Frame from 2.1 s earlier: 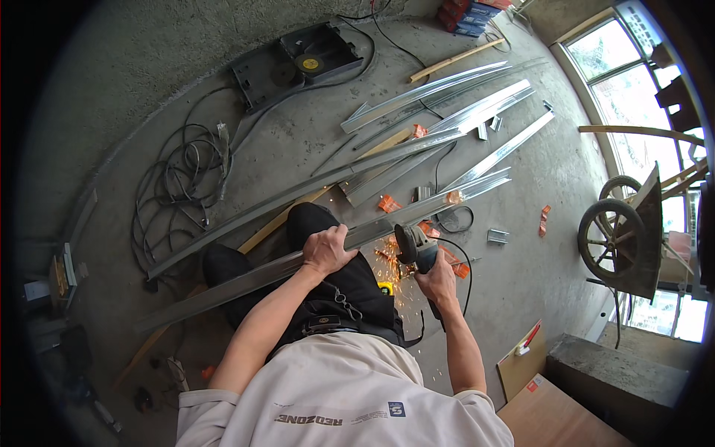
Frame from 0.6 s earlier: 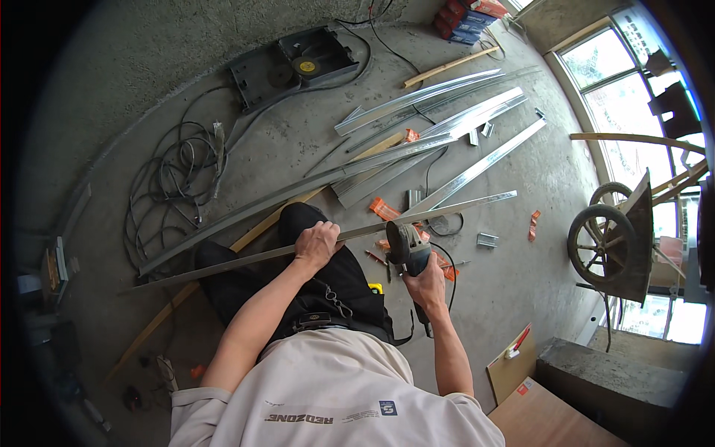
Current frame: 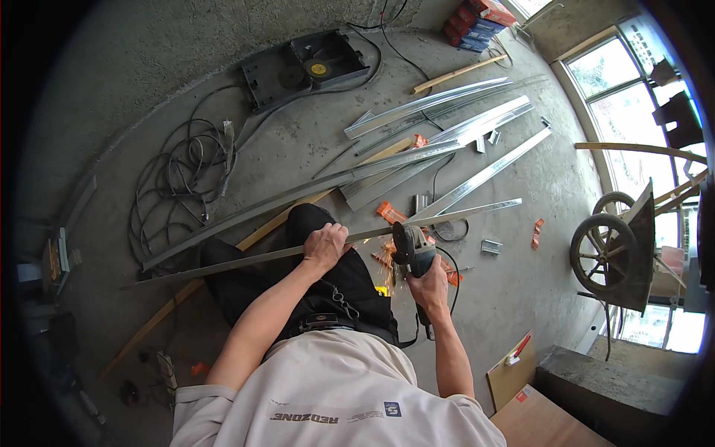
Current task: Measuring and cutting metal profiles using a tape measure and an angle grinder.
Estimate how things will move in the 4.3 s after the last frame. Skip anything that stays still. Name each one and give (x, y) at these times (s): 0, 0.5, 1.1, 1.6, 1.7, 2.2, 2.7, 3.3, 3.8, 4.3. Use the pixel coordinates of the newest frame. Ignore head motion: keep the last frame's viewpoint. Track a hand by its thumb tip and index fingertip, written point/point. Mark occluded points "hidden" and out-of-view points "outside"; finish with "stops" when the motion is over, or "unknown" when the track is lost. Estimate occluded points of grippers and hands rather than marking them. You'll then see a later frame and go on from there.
angle grinder: (416, 256) (413, 257) (422, 253) (411, 248) (411, 247) (410, 245) (410, 248) (408, 243) (407, 233) (406, 233)
long silver metal profile: (324, 242) (321, 243) (317, 242) (315, 246) (315, 245) (320, 242) (317, 243) (312, 246) (305, 249) (298, 251)
left hand: (350, 243)/(340, 238) (349, 241)/(340, 237) (349, 241)/(330, 226) (348, 245)/(328, 233) (349, 245)/(329, 233) (349, 245)/(330, 233) (348, 246)/(330, 234) (351, 245)/(331, 233) stops
right hand: (408, 273)/(429, 263) (405, 274)/(428, 265) (415, 273)/(435, 262) (407, 266)/(424, 253) (407, 264)/(423, 250) (407, 264)/(423, 248) (405, 265)/(428, 241) (404, 261)/(421, 246) (403, 251)/(419, 238) (405, 250)/(419, 235)

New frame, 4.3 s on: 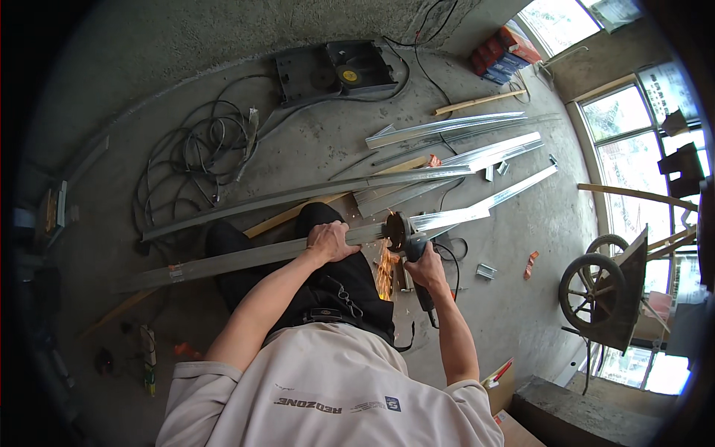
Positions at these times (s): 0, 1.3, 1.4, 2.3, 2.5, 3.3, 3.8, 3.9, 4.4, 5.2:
angle grinder: (411, 246) (414, 242) (414, 242) (421, 285) (418, 293) (411, 307) (432, 269) (428, 264) (407, 253) (406, 249)
long silver metal profile: (308, 246) (299, 249) (300, 249) (259, 243) (247, 219) (226, 184) stops
long silver metal profile: (305, 192) (305, 192) (305, 192) (305, 192) (305, 192) (309, 208) (337, 239) (335, 240) (334, 234) (335, 234)
left hand: (361, 247)/(345, 234) (361, 247)/(343, 236) (361, 247)/(343, 236) (333, 239)/(319, 224) (313, 220)/(302, 204) (315, 208)/(315, 193) (342, 240)/(327, 237) stops
right hand: (408, 261)/(423, 249) (413, 260)/(426, 246) (413, 260)/(426, 246) (414, 297)/(430, 287) (409, 308)/(425, 300) (403, 320)/(420, 317) (422, 282)/(440, 274) (419, 279)/(437, 270) (400, 272)/(419, 259) (399, 268)/(416, 256)

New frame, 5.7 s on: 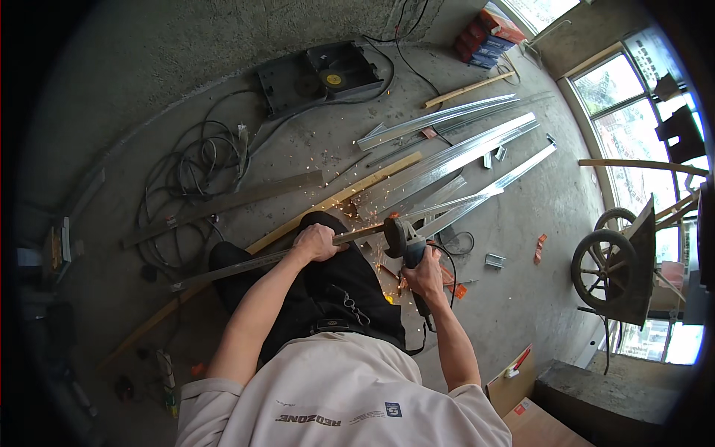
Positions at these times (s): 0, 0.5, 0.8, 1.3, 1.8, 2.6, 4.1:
long silver metal profile: (335, 240) (321, 248) (330, 248) (333, 251) (333, 251) (332, 252) (322, 257)
right hand: (405, 267)/(421, 252) (409, 267)/(426, 253) (414, 272)/(433, 260) stops

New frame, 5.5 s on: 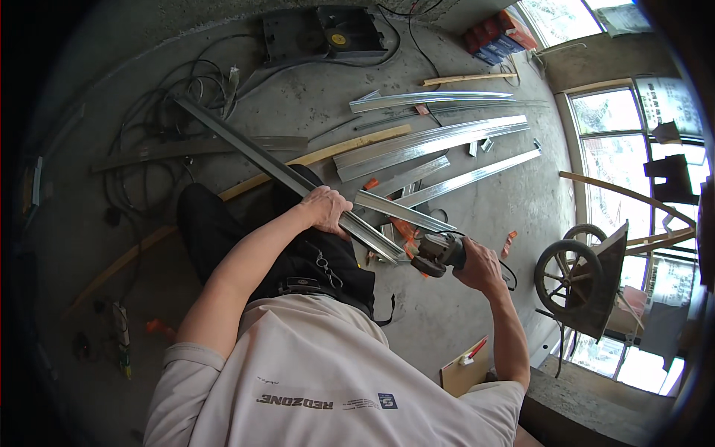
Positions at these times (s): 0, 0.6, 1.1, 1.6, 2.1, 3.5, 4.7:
angle grinder: (442, 253) (428, 260) (429, 258) (427, 258) (424, 257) (424, 268) (434, 274)
long silver metal profile: (290, 178) (288, 177) (289, 177) (287, 176) (287, 177) (293, 184) (287, 137)
left hand: (350, 240)/(338, 213) (349, 241)/(337, 213) (349, 242)/(337, 214) (347, 242)/(336, 214) (346, 241)/(336, 213) (344, 226)/(339, 211) (258, 129)/(254, 109)
right hand: (459, 267)/(463, 246) (439, 275)/(445, 255) (436, 273)/(443, 252) (435, 271)/(443, 252) (432, 269)/(440, 252) (434, 283)/(439, 262) (441, 292)/(449, 276)

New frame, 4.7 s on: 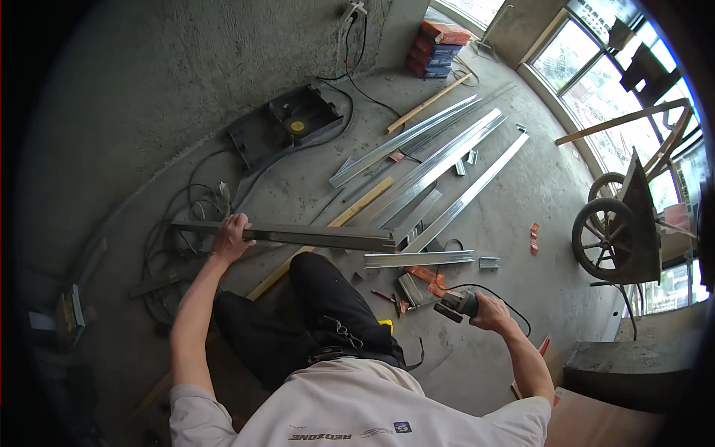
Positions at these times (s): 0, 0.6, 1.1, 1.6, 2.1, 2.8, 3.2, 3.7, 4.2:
angle grinder: (461, 305) (457, 301) (479, 318) (463, 299) (434, 296) (434, 290) (434, 288) (433, 286) (439, 287)
long silver metal profile: (284, 234) (262, 251) (290, 268) (299, 257) (297, 253) stops
left hand: (258, 234)/(247, 220) (209, 207)/(200, 217) (297, 247)/(281, 232) (365, 288)/(365, 278) (360, 283)/(363, 274) (359, 286)/(364, 278) unknown
right hand: (474, 319)/(477, 301) (461, 320)/(468, 300) (479, 332)/(487, 313) (473, 314)/(477, 293) (450, 306)/(451, 286) (450, 300)/(449, 280) (445, 299)/(446, 276) (442, 298)/(445, 274) (452, 298)/(456, 280)

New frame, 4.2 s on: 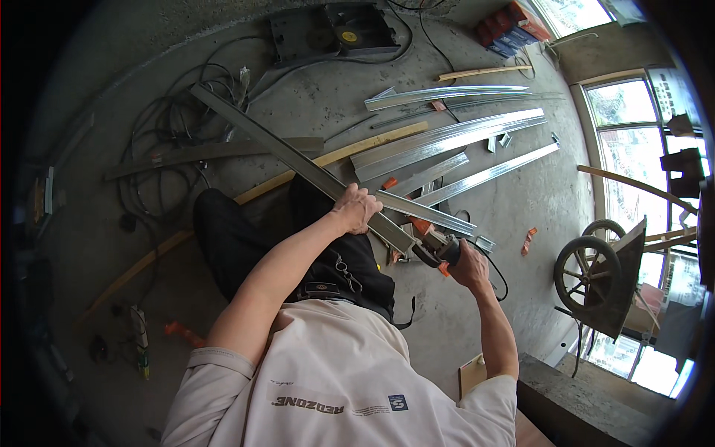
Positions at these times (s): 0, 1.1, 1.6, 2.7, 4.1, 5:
angle grinder: (441, 249) (429, 258) (426, 251) (440, 284) (454, 262) (439, 233)
long silver metal profile: (212, 151) (212, 151) (212, 151) (212, 151) (274, 160) (281, 188)
long silver metal profile: (303, 165) (311, 172) (308, 173) (288, 150) (242, 95) (242, 95)
left hand: (365, 223)/(369, 212) (370, 219)/(364, 210) (368, 219)/(363, 210) (365, 200)/(369, 191) (344, 202)/(347, 192) (368, 229)/(357, 209)
right hand: (450, 265)/(460, 249) (439, 275)/(443, 246) (436, 267)/(441, 247) (443, 301)/(452, 283) (452, 277)/(464, 263) (452, 248)/(458, 227)

